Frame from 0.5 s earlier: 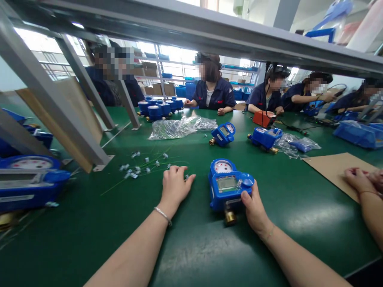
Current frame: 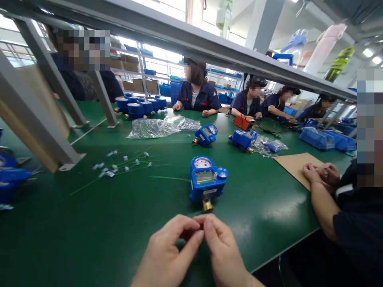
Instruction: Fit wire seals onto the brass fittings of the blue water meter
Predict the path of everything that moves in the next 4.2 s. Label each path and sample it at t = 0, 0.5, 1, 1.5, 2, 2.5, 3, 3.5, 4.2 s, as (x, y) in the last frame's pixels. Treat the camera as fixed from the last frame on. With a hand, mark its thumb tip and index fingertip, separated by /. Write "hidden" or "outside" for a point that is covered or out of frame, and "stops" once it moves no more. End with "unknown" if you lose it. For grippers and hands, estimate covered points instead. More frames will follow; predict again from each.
pale blue seal with green wire: (194, 192) (241, 219) hidden hidden hidden hidden (231, 210) (220, 192) (221, 190)
left hand: (199, 228)/(198, 228) (222, 225)/(218, 210) (212, 195)/(211, 179) (207, 195)/(209, 181) (202, 194)/(207, 180) (221, 218)/(215, 204) (213, 232)/(212, 246) (216, 254)/(223, 263) (212, 219)/(212, 221)
right hand: (210, 222)/(198, 224) (258, 195)/(254, 196) (237, 190)/(235, 194) (236, 190)/(235, 194) (223, 198)/(224, 202) (227, 200)/(221, 195) (241, 209)/(239, 199) (228, 218)/(215, 204) (223, 198)/(225, 194)

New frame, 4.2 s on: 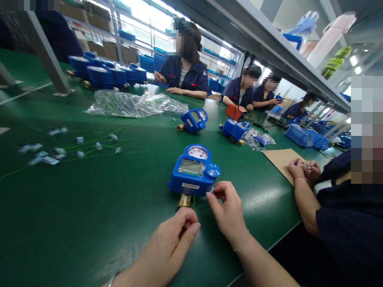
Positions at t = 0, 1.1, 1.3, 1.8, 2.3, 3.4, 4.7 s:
pale blue seal with green wire: (211, 190) (220, 205) (220, 205) (219, 205) (216, 203) (213, 206) (212, 206)
left hand: (198, 226)/(197, 227) (208, 210)/(211, 213) (209, 210)/(211, 213) (209, 211)/(210, 214) (212, 208)/(212, 216) (209, 208)/(209, 212) (213, 207)/(212, 206)
right hand: (211, 197)/(214, 192) (227, 195)/(217, 198) (227, 197)/(218, 198) (225, 201)/(217, 200) (219, 207)/(212, 199) (210, 222)/(214, 205) (215, 214)/(215, 204)

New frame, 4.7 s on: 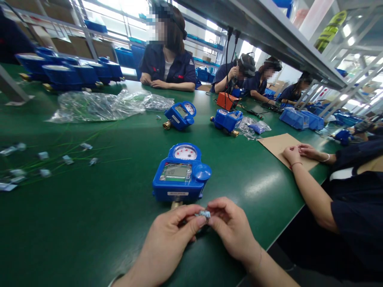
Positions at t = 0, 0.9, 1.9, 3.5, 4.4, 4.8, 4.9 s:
pale blue seal with green wire: (205, 214) (207, 223) (208, 232) (206, 230) (198, 225) (194, 223) (195, 222)
left hand: (206, 217)/(206, 213) (204, 222)/(209, 222) (202, 232)/(199, 237) (207, 220)/(204, 244) unknown
right hand: (209, 223)/(208, 211) (212, 234)/(203, 235) (213, 237)/(213, 251) (209, 233)/(204, 242) unknown

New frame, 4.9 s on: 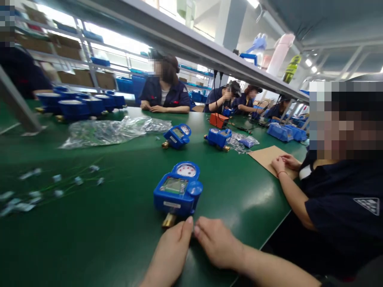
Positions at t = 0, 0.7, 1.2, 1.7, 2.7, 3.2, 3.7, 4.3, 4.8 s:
blue water meter with brass fittings: (178, 191) (178, 191) (178, 191) (178, 191) (175, 201) (177, 198) stops
pale blue seal with green wire: (193, 229) (193, 231) (188, 228) (188, 223) (198, 210) (202, 203) stops
pale blue seal with green wire: (101, 180) (101, 180) (101, 180) (101, 180) (101, 180) (101, 180) (101, 180) (127, 192) (181, 206)
left hand: (193, 218)/(194, 239) (189, 220)/(191, 242) (187, 217)/(190, 238) (185, 219)/(188, 237) (110, 212)/(112, 206) (64, 208)/(64, 208) (84, 189)/(85, 189) (100, 204)/(105, 204) (153, 269)/(160, 269)
right hand: (196, 230)/(196, 240) (194, 231)/(195, 243) (194, 233)/(191, 237) (188, 226)/(190, 233) (201, 194)/(196, 177) (215, 208)/(218, 195) (196, 254)/(192, 244) (160, 273)/(156, 243) (216, 235)/(210, 233)

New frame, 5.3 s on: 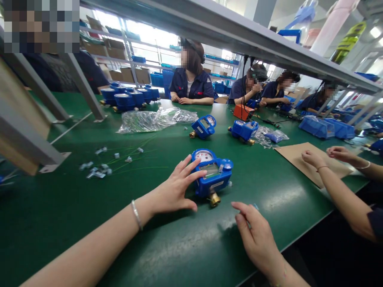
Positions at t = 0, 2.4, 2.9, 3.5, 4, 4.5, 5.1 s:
blue water meter with brass fittings: (212, 174) (219, 169) stops
pale blue seal with green wire: (256, 207) (231, 197) (232, 192) (224, 203) stops
right hand: (239, 220)/(232, 210) (232, 204)/(231, 198) (235, 191)/(233, 184) (228, 197)/(224, 193) (228, 201)/(222, 195) stops

